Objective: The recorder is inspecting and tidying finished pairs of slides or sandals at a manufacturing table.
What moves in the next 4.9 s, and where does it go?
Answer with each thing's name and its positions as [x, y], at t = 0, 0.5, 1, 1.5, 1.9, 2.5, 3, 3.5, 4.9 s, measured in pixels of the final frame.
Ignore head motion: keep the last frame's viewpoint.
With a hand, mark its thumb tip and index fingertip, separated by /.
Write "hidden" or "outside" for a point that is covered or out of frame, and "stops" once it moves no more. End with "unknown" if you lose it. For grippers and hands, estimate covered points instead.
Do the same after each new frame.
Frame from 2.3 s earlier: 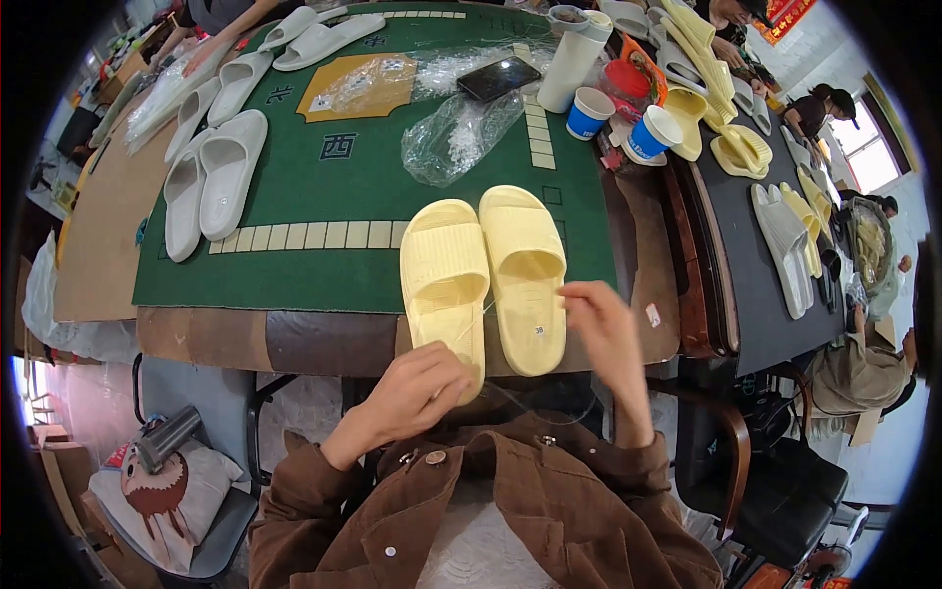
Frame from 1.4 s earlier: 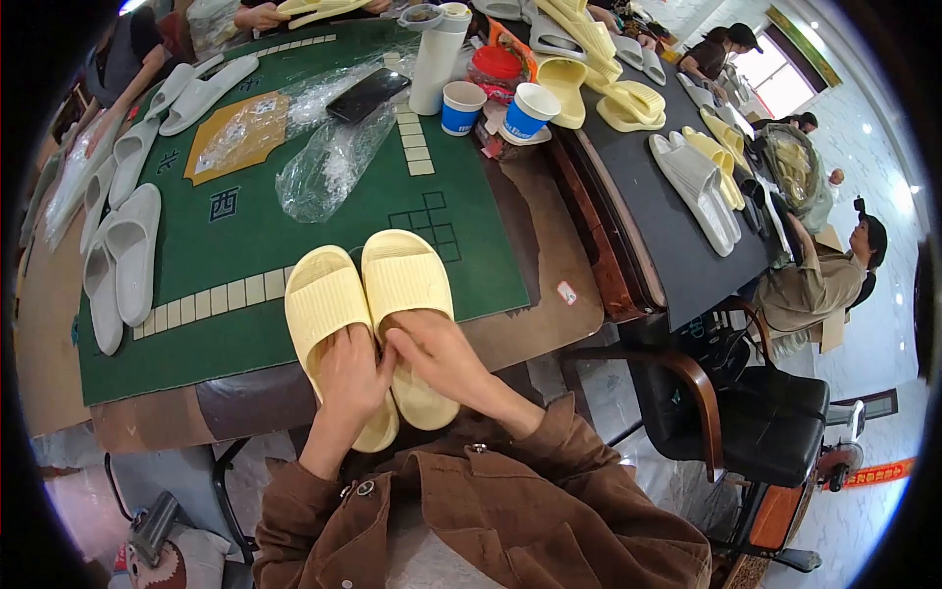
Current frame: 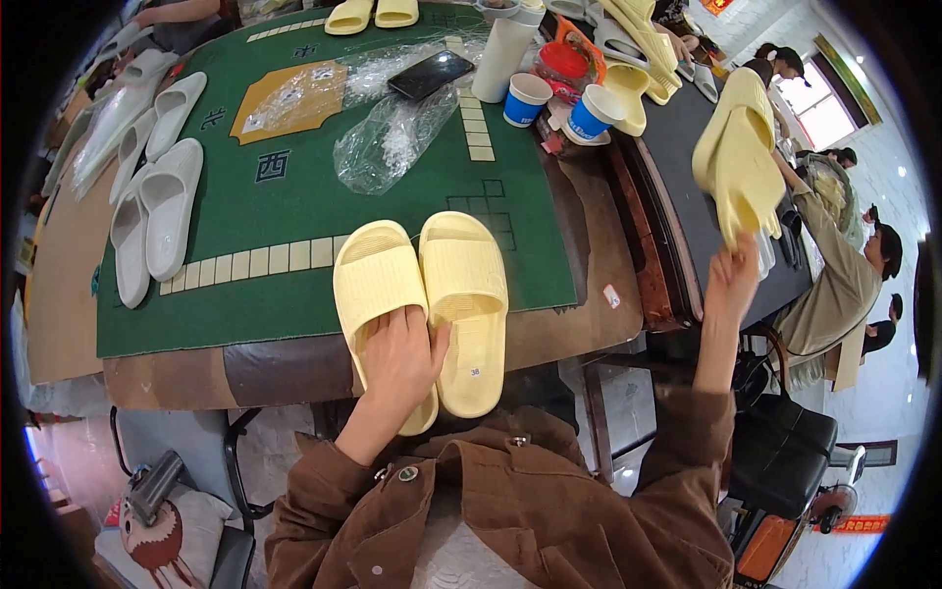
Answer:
yellow slide, left foot: [383, 312] [331, 323] [165, 368] [118, 273] [114, 255] [115, 266] stops
yellow slide, right foot: [467, 312] [417, 315] [223, 343] [163, 241] [159, 233] [154, 246] stops
yellow slide, left foot: [732, 130] [513, 253] [506, 250] [489, 242] [417, 277] [376, 284] [361, 291] [404, 304] [412, 307]
yellow slide, right foot: [748, 180] [575, 300] [569, 303] [553, 295] [500, 328] [483, 339] [537, 371] [492, 298] [496, 304]
left hand: [444, 329]/[414, 317] [389, 327]/[368, 321] [199, 358]/[189, 366] [142, 252]/[132, 251] [144, 246]/[125, 240] [380, 265]/[387, 227] [343, 262]/[357, 227] [407, 277]/[423, 244] [399, 330]/[400, 305]
right hand: [741, 235]/[736, 225] [641, 335]/[633, 339] [634, 332]/[628, 338] [618, 332]/[606, 336] [573, 347]/[562, 350] [583, 360]/[578, 353] [621, 292]/[617, 262] [457, 215]/[445, 206] [584, 329]/[542, 329]

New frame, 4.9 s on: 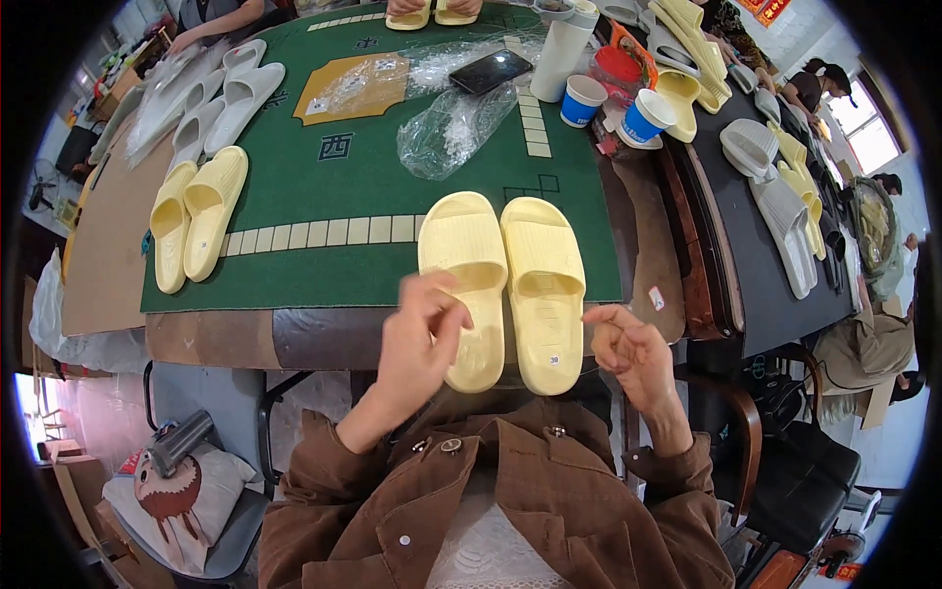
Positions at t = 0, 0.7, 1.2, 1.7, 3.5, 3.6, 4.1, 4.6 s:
yellow slide, right foot: [545, 294] [545, 294] [545, 294] [545, 293] [533, 309] stops
left hand: [448, 307]/[452, 283] [507, 324]/[495, 329] [488, 307]/[476, 311] [465, 305]/[466, 294] [517, 328]/[474, 316] [515, 317]/[480, 310] [509, 302]/[480, 287] [509, 298]/[484, 269]
right hand: [626, 324]/[586, 320] [520, 349]/[524, 344] [550, 348]/[526, 326] [585, 336]/[572, 317] [511, 298]/[506, 310] [503, 303]/[505, 304] [548, 240]/[538, 237] [502, 202]/[507, 202]

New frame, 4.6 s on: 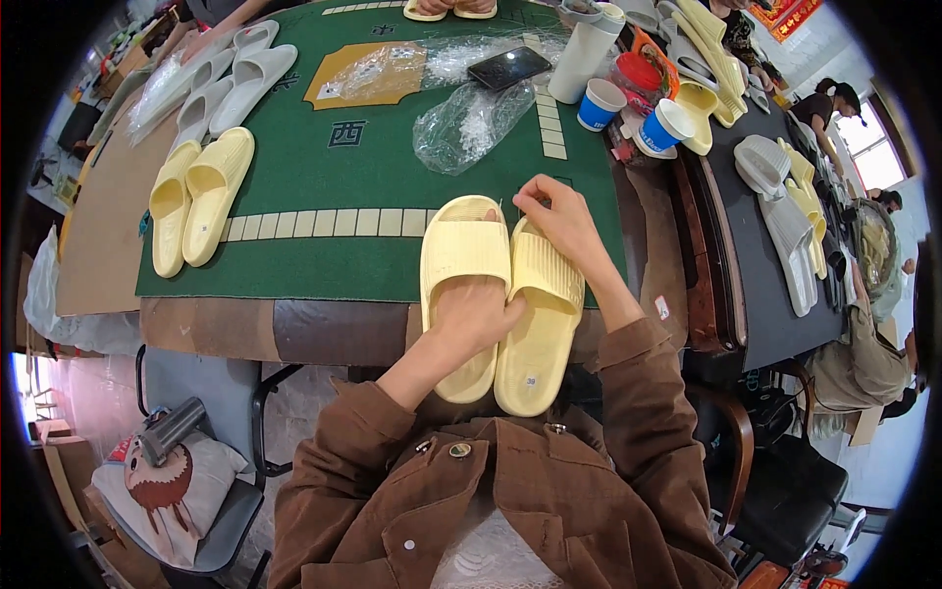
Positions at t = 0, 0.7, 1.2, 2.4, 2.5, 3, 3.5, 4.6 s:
left hand: [518, 300]/[493, 269] [519, 308]/[492, 283] [512, 206]/[509, 200] [501, 202]/[500, 200] stops

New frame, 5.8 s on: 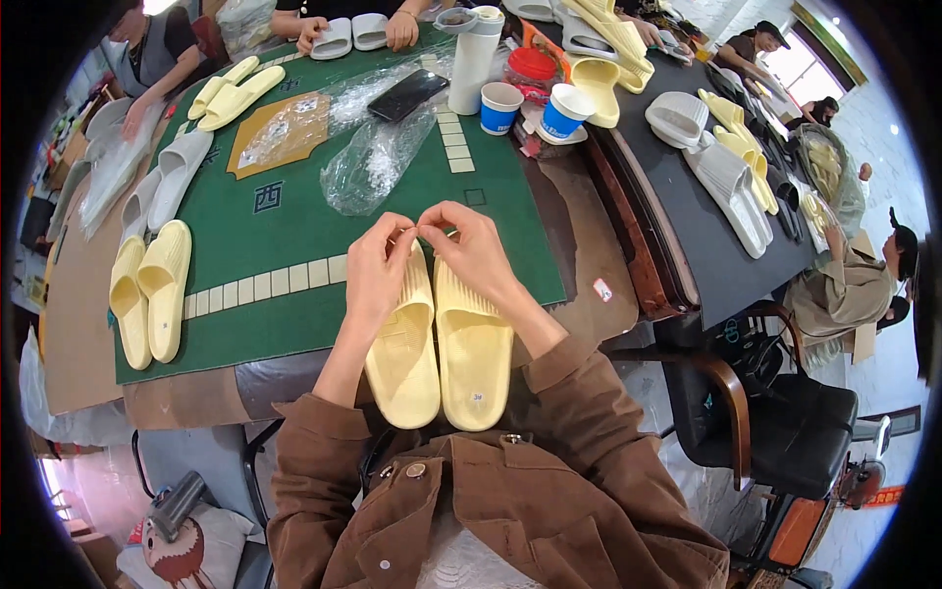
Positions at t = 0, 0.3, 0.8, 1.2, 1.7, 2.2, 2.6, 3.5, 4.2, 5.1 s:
yellow slide, left foot: [400, 339] [400, 339] [400, 339] [400, 339] [394, 318] [359, 320] [248, 355] [149, 271] stops
yellow slide, right foot: [474, 336] [474, 336] [474, 336] [474, 336] [477, 336] [442, 330] [317, 348] [193, 246] [179, 243] [179, 243]
grey slide, left foot: [679, 113] [679, 113] [678, 101] [676, 87] [507, 249] [471, 241] [445, 263] [442, 285] [418, 341] [368, 331]
grey slide, right foot: [674, 128] [674, 128] [671, 126] [715, 171] [590, 241] [564, 261] [541, 259] [544, 256] [475, 255] [457, 314]
left hand: [415, 233]/[410, 232] [417, 239]/[414, 236] [423, 239]/[418, 238] [423, 243]/[418, 239] [470, 392]/[467, 336] [445, 388]/[424, 344] [323, 389]/[299, 365] [193, 250]/[173, 242] [361, 298]/[357, 255] [382, 341]/[407, 314]
right hand: [428, 227]/[429, 220] [598, 155]/[601, 151] [676, 150]/[676, 151] [726, 235]/[717, 223] [660, 245]/[653, 220] [508, 274]/[504, 225] [499, 277]/[490, 258] [504, 297]/[495, 288] [486, 253]/[499, 188] [479, 284]/[450, 237]

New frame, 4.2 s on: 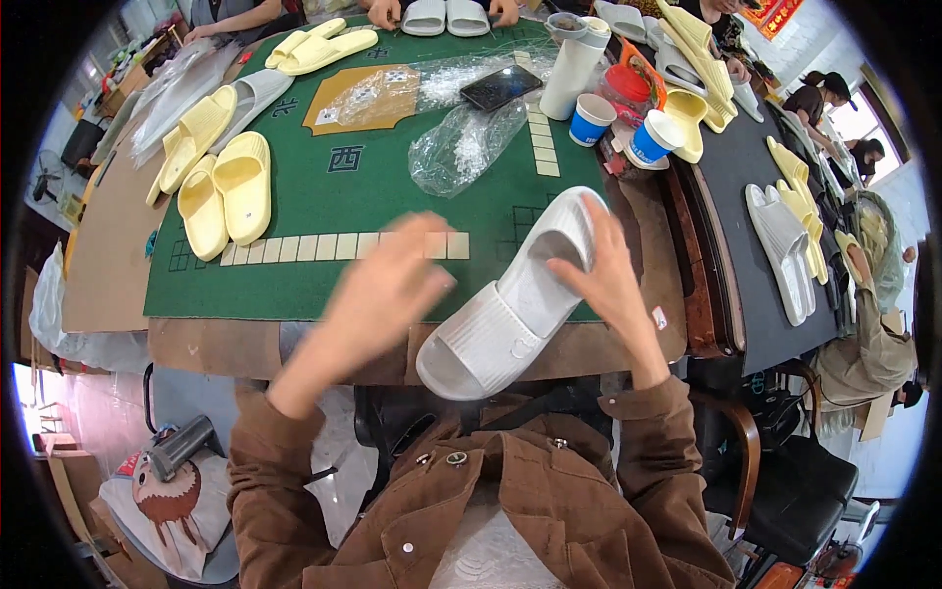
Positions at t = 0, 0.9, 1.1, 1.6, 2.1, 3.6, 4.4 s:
grey slide, left foot: [486, 336] [442, 317] [436, 316] [460, 315] [452, 322] [464, 312] [447, 314]
grey slide, right foot: [553, 261] [521, 314] [518, 320] [540, 329] [540, 329] [543, 326] [530, 333]
left hand: [429, 282]/[433, 238] [440, 328]/[472, 306] [454, 303]/[472, 255] [529, 313]/[537, 275] [513, 309]/[522, 276] [487, 361]/[474, 329] [495, 331]/[473, 291]
right hand: [557, 260]/[583, 200] [543, 289]/[524, 237] [538, 286]/[522, 239] [468, 167]/[460, 164] [429, 303]/[414, 293] [550, 350]/[547, 328] [515, 315]/[503, 337]

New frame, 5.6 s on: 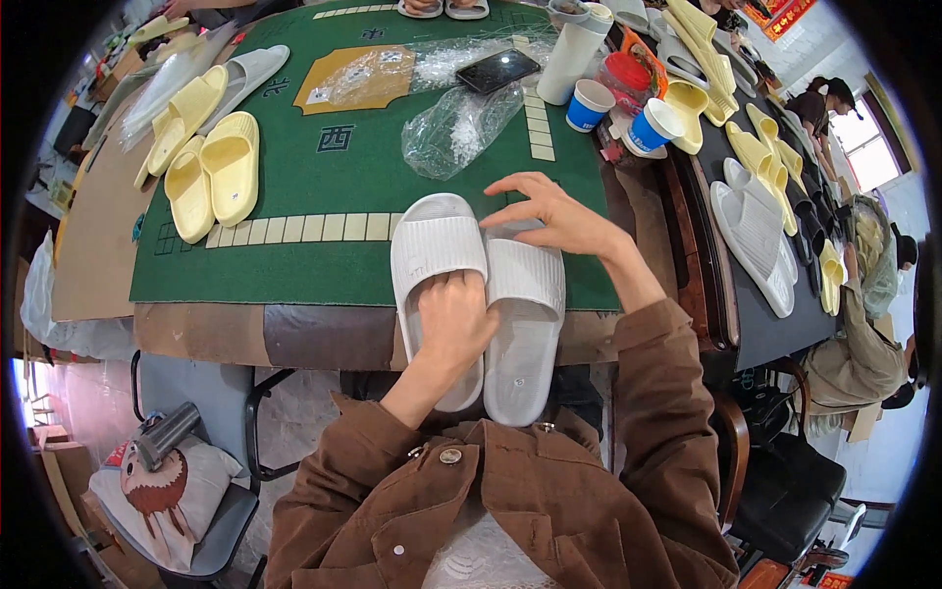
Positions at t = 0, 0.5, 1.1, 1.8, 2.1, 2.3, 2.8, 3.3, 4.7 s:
grey slide, left foot: [440, 294] [443, 297] [441, 298] [448, 319] stops
left hand: [486, 301]/[470, 284] [491, 306]/[474, 288] [509, 304]/[474, 271] [465, 196]/[465, 187] [471, 191]/[473, 198] [471, 200]/[471, 209] [469, 191]/[467, 196] stops
right hand: [519, 235]/[489, 222] [494, 223]/[487, 223] [464, 210]/[461, 215] [485, 176]/[473, 179] [484, 180]/[474, 174] [489, 181]/[475, 166] [487, 184]/[485, 178] [488, 188]/[486, 182] [481, 193]/[481, 191]

